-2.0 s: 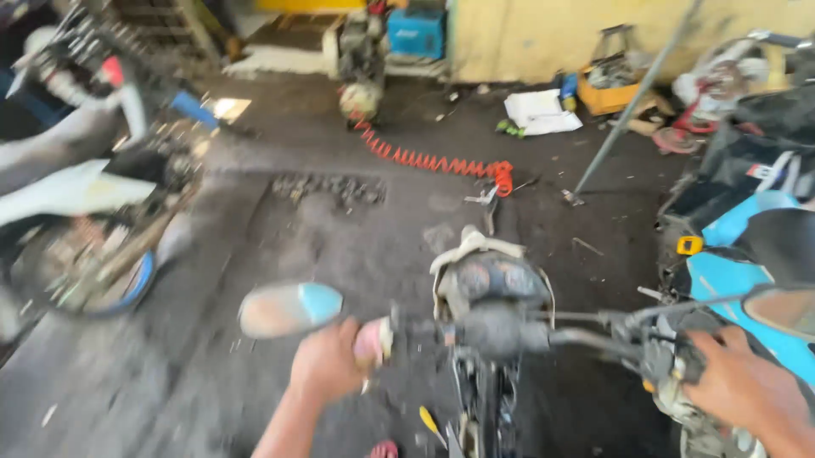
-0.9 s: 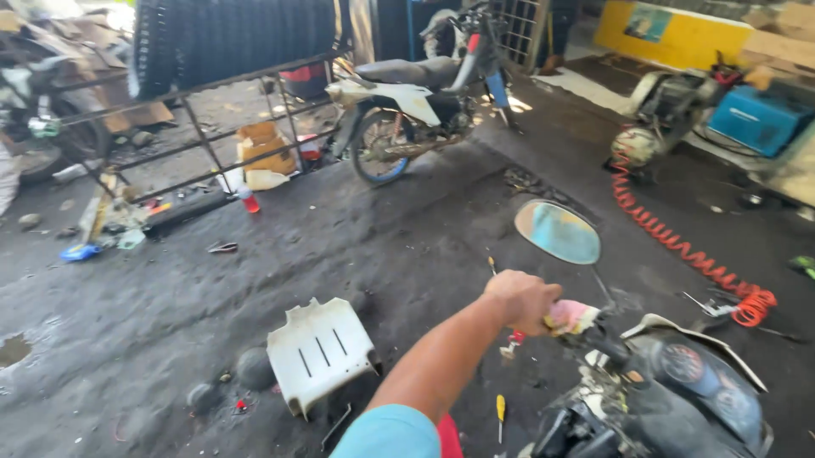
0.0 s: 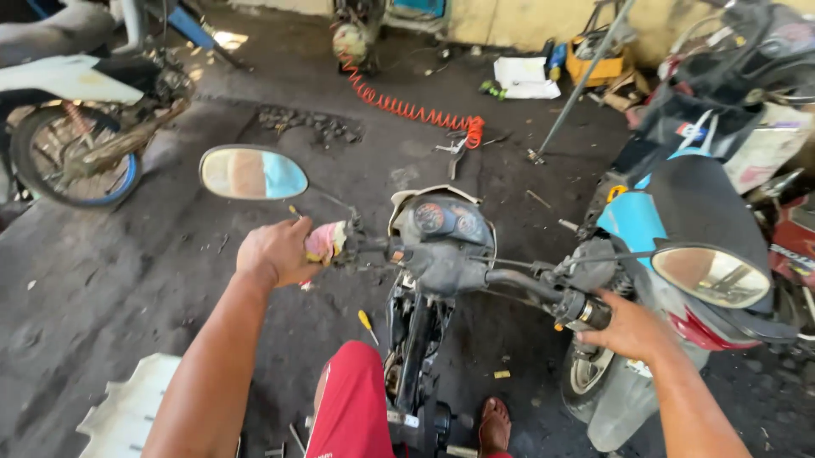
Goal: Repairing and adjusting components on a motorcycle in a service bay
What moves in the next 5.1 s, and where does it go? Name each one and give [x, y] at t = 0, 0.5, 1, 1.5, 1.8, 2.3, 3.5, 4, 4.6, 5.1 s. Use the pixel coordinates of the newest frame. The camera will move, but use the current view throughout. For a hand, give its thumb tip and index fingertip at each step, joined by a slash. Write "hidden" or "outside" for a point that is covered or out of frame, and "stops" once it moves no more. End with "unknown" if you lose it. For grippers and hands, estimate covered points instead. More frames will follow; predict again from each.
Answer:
partly stripped black and white motorcycle: [436, 282] [432, 300] [431, 314] [442, 326] [436, 322] [445, 323] [448, 271] [434, 274] [437, 258] [439, 252]
pink and yellow rag with keys on a red strap: [326, 242] [318, 260] [307, 272] [305, 272] [308, 272] [325, 275] [324, 220] [318, 222] [322, 208] [325, 203]
left hand: [323, 265]/[302, 242] [310, 288]/[293, 262] [303, 300]/[285, 272] [301, 301]/[284, 273] [301, 300]/[285, 274] [315, 300]/[300, 275] [322, 245]/[308, 217] [314, 245]/[300, 222] [317, 230]/[302, 209] [320, 225]/[305, 202]
right hand: [577, 335]/[596, 286] [582, 353]/[597, 313] [590, 364]/[601, 329] [593, 378]/[608, 339] [586, 371]/[605, 341] [592, 387]/[607, 347] [578, 310]/[597, 295] [571, 317]/[590, 306] [571, 306]/[587, 282] [567, 302]/[580, 278]

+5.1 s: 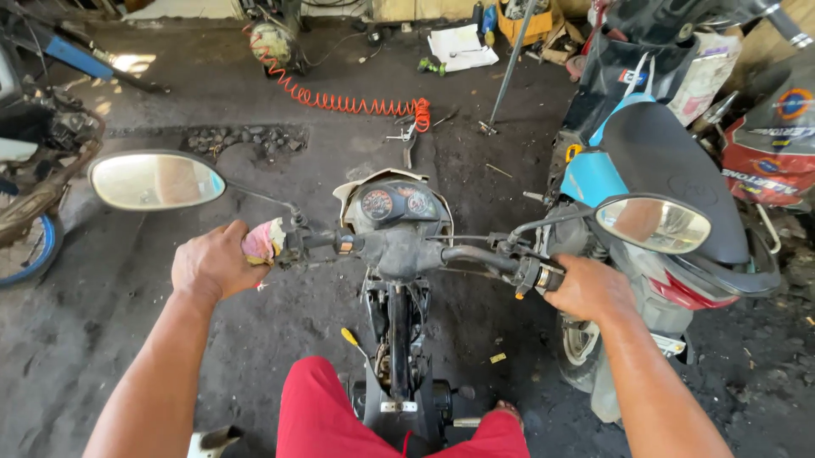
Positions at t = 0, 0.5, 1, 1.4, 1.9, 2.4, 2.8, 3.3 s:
partly stripped black and white motorcycle: [401, 270] [401, 267] [402, 275] [408, 278] [410, 282] [411, 290] [414, 289] [413, 280]
pink and yellow rag with keys on a red strap: [264, 242] [261, 275] [260, 279] [269, 277] [265, 279] [267, 288] [267, 289] [266, 282]
left hand: [263, 268]/[240, 246] [268, 298]/[238, 290] [268, 307]/[238, 290] [275, 305]/[244, 287] [271, 304]/[240, 292] [273, 316]/[244, 299] [275, 311]/[243, 293] [275, 307]/[240, 292]
right hand: [546, 295]/[553, 264] [563, 259]/[550, 219] [560, 267]/[555, 237] [567, 269]/[560, 236] [574, 279]/[565, 250] [570, 284]/[568, 251] [572, 285]/[566, 251] [573, 290]/[577, 251]

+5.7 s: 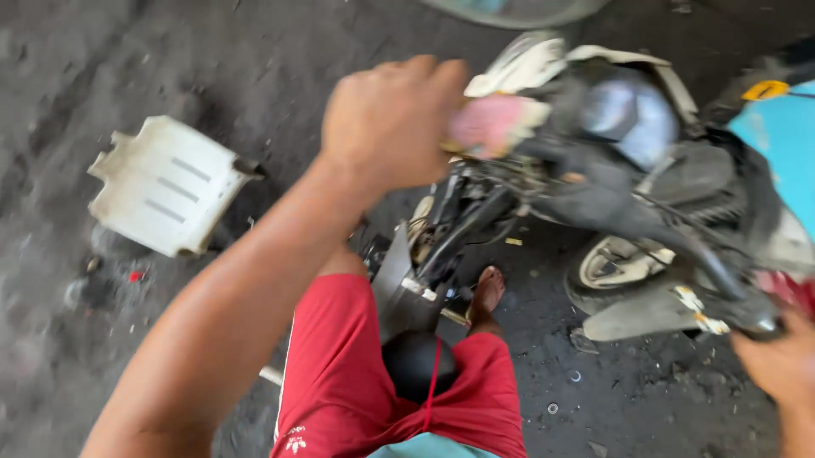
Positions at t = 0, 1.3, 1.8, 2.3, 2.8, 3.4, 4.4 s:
partly stripped black and white motorcycle: [560, 204] [544, 219] [522, 254] [509, 246] [521, 242] [505, 281] [475, 398]
pink and yellow rag with keys on a red strap: [493, 127] [372, 114] [353, 145] [349, 134] [354, 130] [348, 181] [293, 344]
left hand: [443, 148]/[444, 97] [369, 151]/[336, 108] [347, 184]/[313, 144] [339, 173]/[310, 128] [348, 170]/[315, 128] [340, 212]/[303, 174] [299, 370]/[253, 338]
right hand: [726, 334]/[751, 305] [707, 322]/[719, 290] [692, 360]/[707, 321] [677, 359]/[690, 330] [689, 360]/[700, 310] [664, 389]/[704, 338] outside/[694, 434]

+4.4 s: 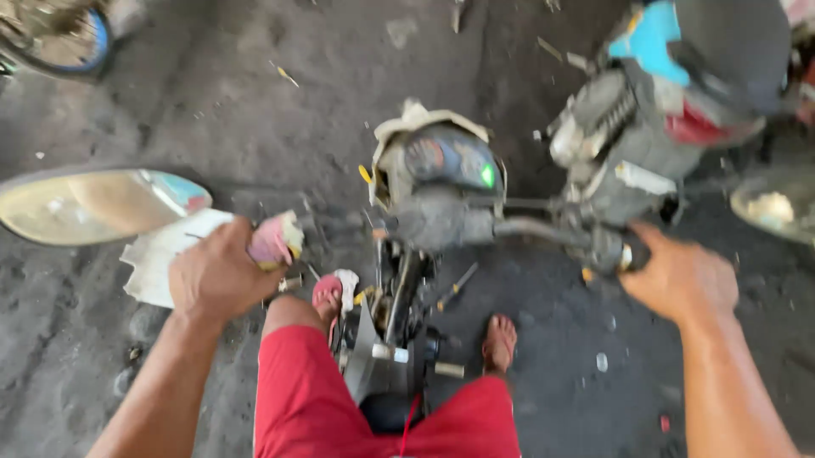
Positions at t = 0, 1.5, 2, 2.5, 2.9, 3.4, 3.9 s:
partly stripped black and white motorcycle: [427, 239] [417, 304] [402, 299] [389, 293] [381, 281] [382, 256] [392, 260]
pink and yellow rag with keys on a red strap: [275, 240] [260, 289] [239, 283] [233, 281] [228, 267] [215, 262] [198, 287]
left hand: [285, 260]/[243, 240] [267, 316]/[227, 294] [247, 311]/[210, 291] [241, 310]/[203, 290] [233, 293]/[198, 272] [233, 283]/[186, 276] [222, 309]/[183, 289]
right hand: [609, 262]/[625, 219] [607, 327]/[622, 276] [600, 325]/[613, 276] [594, 315]/[610, 265] [587, 299]/[599, 254] [577, 261]/[595, 202] [575, 262]/[585, 199]

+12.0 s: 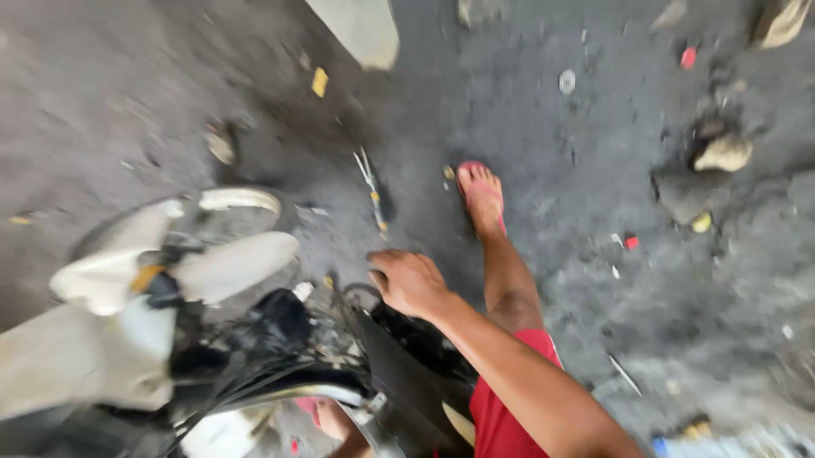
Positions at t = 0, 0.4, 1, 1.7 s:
partly stripped black and white motorcycle: hidden outside outside [180, 441]
right hand: [372, 277]/[368, 264] outside [22, 306]/outside [368, 406]/[304, 312]

